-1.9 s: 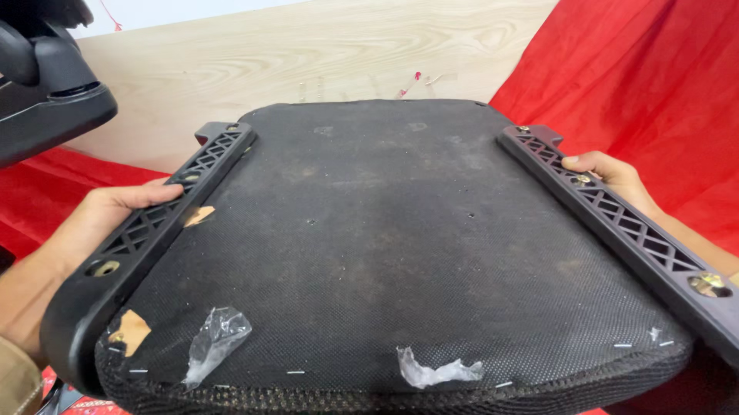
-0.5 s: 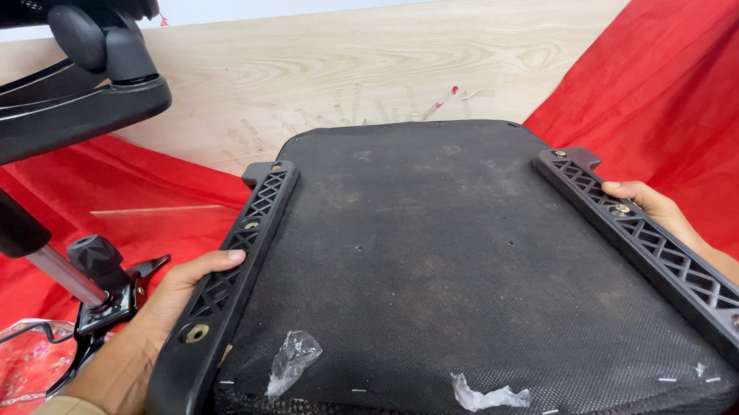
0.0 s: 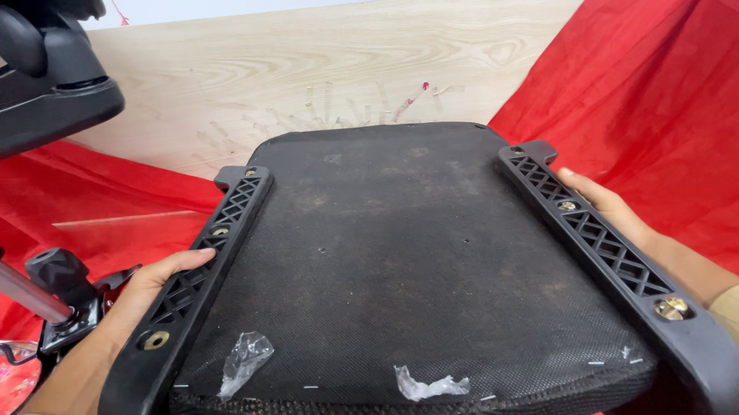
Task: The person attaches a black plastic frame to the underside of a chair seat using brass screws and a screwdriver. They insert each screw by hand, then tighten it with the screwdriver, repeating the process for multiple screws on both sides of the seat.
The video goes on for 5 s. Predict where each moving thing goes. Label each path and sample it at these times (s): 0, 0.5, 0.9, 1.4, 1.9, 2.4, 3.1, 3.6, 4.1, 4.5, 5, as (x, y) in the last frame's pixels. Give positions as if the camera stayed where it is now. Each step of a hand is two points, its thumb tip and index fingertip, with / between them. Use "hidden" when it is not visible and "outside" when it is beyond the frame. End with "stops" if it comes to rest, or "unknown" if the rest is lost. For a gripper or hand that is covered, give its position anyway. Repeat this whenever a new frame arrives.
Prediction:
black plastic armrest frame: (196, 274) (193, 273) (191, 268) (190, 267) (215, 286) (170, 306) (174, 295) (191, 291) (180, 298) (181, 289) (190, 300)
brass screw: hidden hidden hidden hidden (515, 149) (183, 289) (134, 323) (159, 306) (146, 316) (152, 305) (165, 291)
left hand: (206, 254)/(218, 264) (201, 253)/(213, 264) (198, 252)/(210, 263) (200, 251)/(214, 264) (228, 264)/(250, 272) (181, 273)/(212, 279) (146, 273)/(198, 282) (170, 267)/(215, 280) (167, 269)/(205, 280) (170, 264)/(213, 278) (176, 287)/(193, 229)
right hand: (573, 178)/(544, 197) (648, 290)/(637, 289) (611, 319)/(603, 312) (622, 277)/(623, 263) (538, 136)/(519, 120) (178, 279)/(196, 261) (144, 316)/(149, 305) (166, 300)/(176, 282) (151, 307)/(161, 294) (156, 300)/(167, 286) (165, 287)/(179, 271)

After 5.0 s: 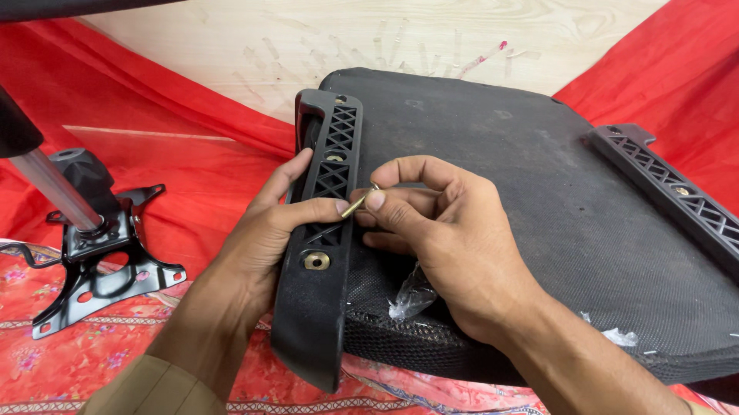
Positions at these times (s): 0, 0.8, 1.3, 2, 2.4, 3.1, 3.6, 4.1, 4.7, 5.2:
brass screw: (358, 203) (348, 217) (326, 251) (313, 269) (304, 274) hidden hidden hidden hidden hidden
left hand: (337, 204)/(314, 154) (316, 196)/(308, 164) (320, 198)/(309, 167) (320, 207)/(308, 175) (318, 206)/(305, 174) (317, 208)/(306, 177) (318, 210)/(310, 180) stops
right hand: (368, 197)/(367, 186) (365, 209)/(360, 194) (346, 248)/(341, 233) (327, 269)/(318, 254) (316, 275)/(307, 261) (296, 270)/(330, 267) (302, 279)/(309, 264) (306, 275)/(305, 263) (299, 277)/(310, 265) (306, 275)/(310, 267)

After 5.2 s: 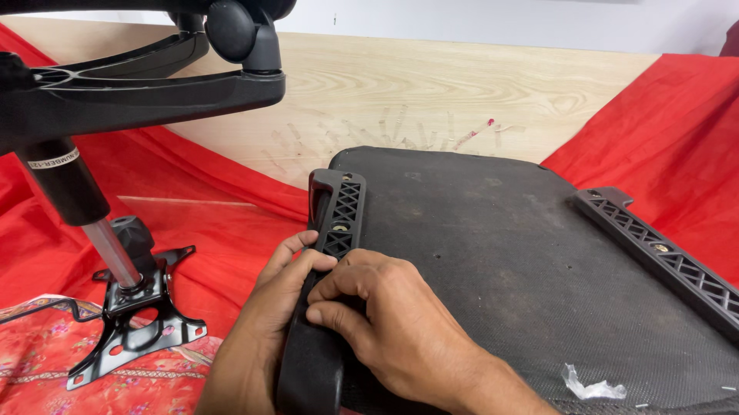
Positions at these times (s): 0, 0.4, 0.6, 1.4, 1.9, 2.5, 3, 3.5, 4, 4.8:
black plastic armrest frame: (321, 276) (321, 277) (322, 280) (321, 278) (321, 274) (322, 277) (323, 274) (323, 274) (317, 268) (290, 252)
brass screw: hidden hidden hidden hidden hidden (319, 311) (320, 306) (321, 306) (293, 300) (293, 300)
left hand: (327, 254)/(320, 236) (324, 254)/(316, 238) (330, 260)/(323, 236) (327, 261)/(322, 239) (321, 254)/(318, 238) (324, 257)/(321, 240) (320, 256)/(319, 240) (329, 260)/(325, 239) (324, 251)/(325, 231) (295, 239)/(310, 223)
right hand: (315, 314)/(319, 307) (312, 317)/(338, 305) (311, 315)/(320, 307) (308, 313)/(306, 303) (313, 316)/(310, 301) (317, 326)/(317, 313) (312, 321)/(305, 300) (312, 332)/(319, 304) (503, 249)/(490, 239) (673, 346)/(671, 332)

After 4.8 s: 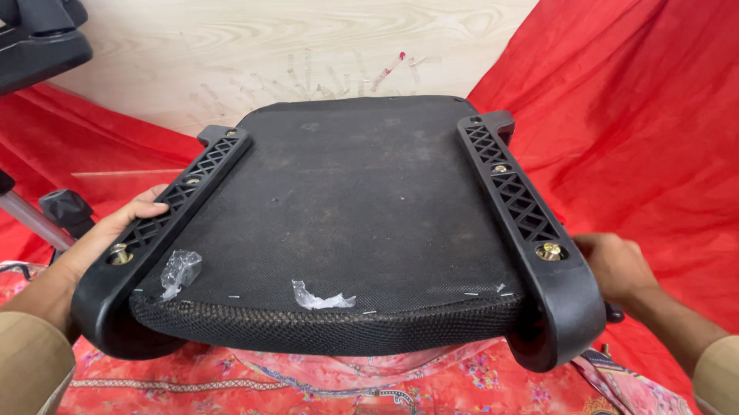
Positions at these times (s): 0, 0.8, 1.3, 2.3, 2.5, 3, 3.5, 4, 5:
black plastic armrest frame: (159, 221) (142, 232) (132, 242) (124, 253) (126, 253) (121, 249) (120, 252) (126, 254) (134, 254)
brass screw: (120, 252) (120, 252) (120, 252) (120, 252) (120, 252) (107, 279) (109, 281) (116, 286) (123, 284)
black-handled screwdriver: hidden (582, 151) (112, 82) outside outside outside outside outside outside
left hand: (160, 208)/(183, 189) (141, 213)/(165, 198) (120, 222)/(143, 204) (103, 228)/(119, 206) (104, 229)/(119, 205) (105, 222)/(121, 208) (104, 225)/(120, 212) (110, 228)/(127, 210) (110, 227)/(128, 208)
right hand: (561, 262)/(567, 248) (569, 137)/(586, 108) outside outside outside outside outside outside outside

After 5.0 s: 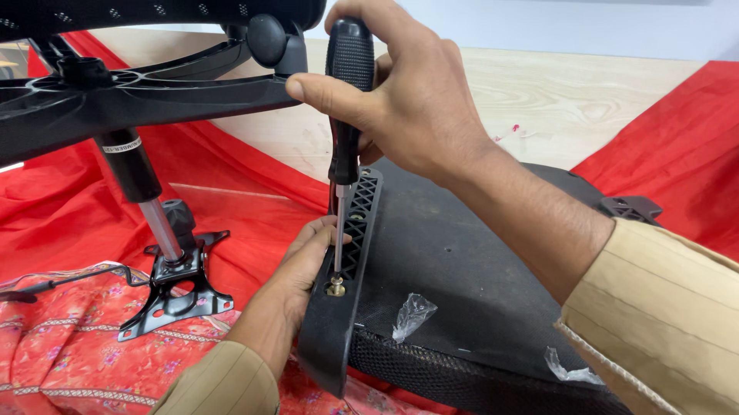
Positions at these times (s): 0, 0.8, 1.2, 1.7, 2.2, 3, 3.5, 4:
black-handled screwdriver: (345, 152) (337, 153) (338, 155) (338, 152) (338, 158) (351, 168) (357, 162) (377, 163)
right hand: (304, 85)/(327, 33) (311, 82)/(298, 18) (291, 55)/(283, 10) (290, 53)/outside (307, 76)/(310, 23) (318, 82)/(344, 42) (327, 81)/outside (391, 77)/(408, 33)

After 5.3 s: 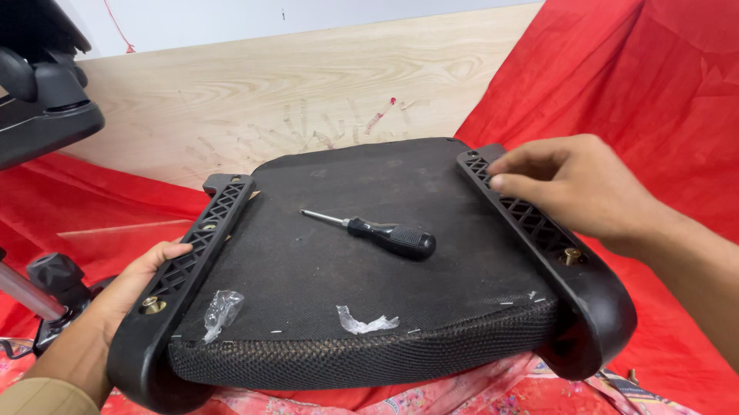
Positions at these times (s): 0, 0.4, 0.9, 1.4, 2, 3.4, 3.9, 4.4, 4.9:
black plastic armrest frame: (181, 267) (181, 264) (182, 263) (184, 264) (183, 262) (178, 264) (182, 265) (213, 257) (210, 260)
pair of brass screws: hidden hidden hidden hidden hidden (612, 260) (559, 173) (295, 213) (253, 205)
left hand: (188, 248)/(207, 249) (188, 242)/(207, 253) (187, 243)/(205, 254) (189, 242)/(209, 254) (189, 240)/(208, 252) (182, 244)/(199, 256) (188, 246)/(212, 260) (209, 234)/(232, 242) (204, 222)/(223, 236)
right hand: (503, 185)/(502, 183) (587, 300)/(590, 291) (583, 324)/(586, 312) (606, 315)/(601, 309) (597, 314)/(595, 307) (615, 247)/(597, 248) (571, 148)/(529, 154) (290, 224)/(283, 232) (251, 216)/(247, 223)

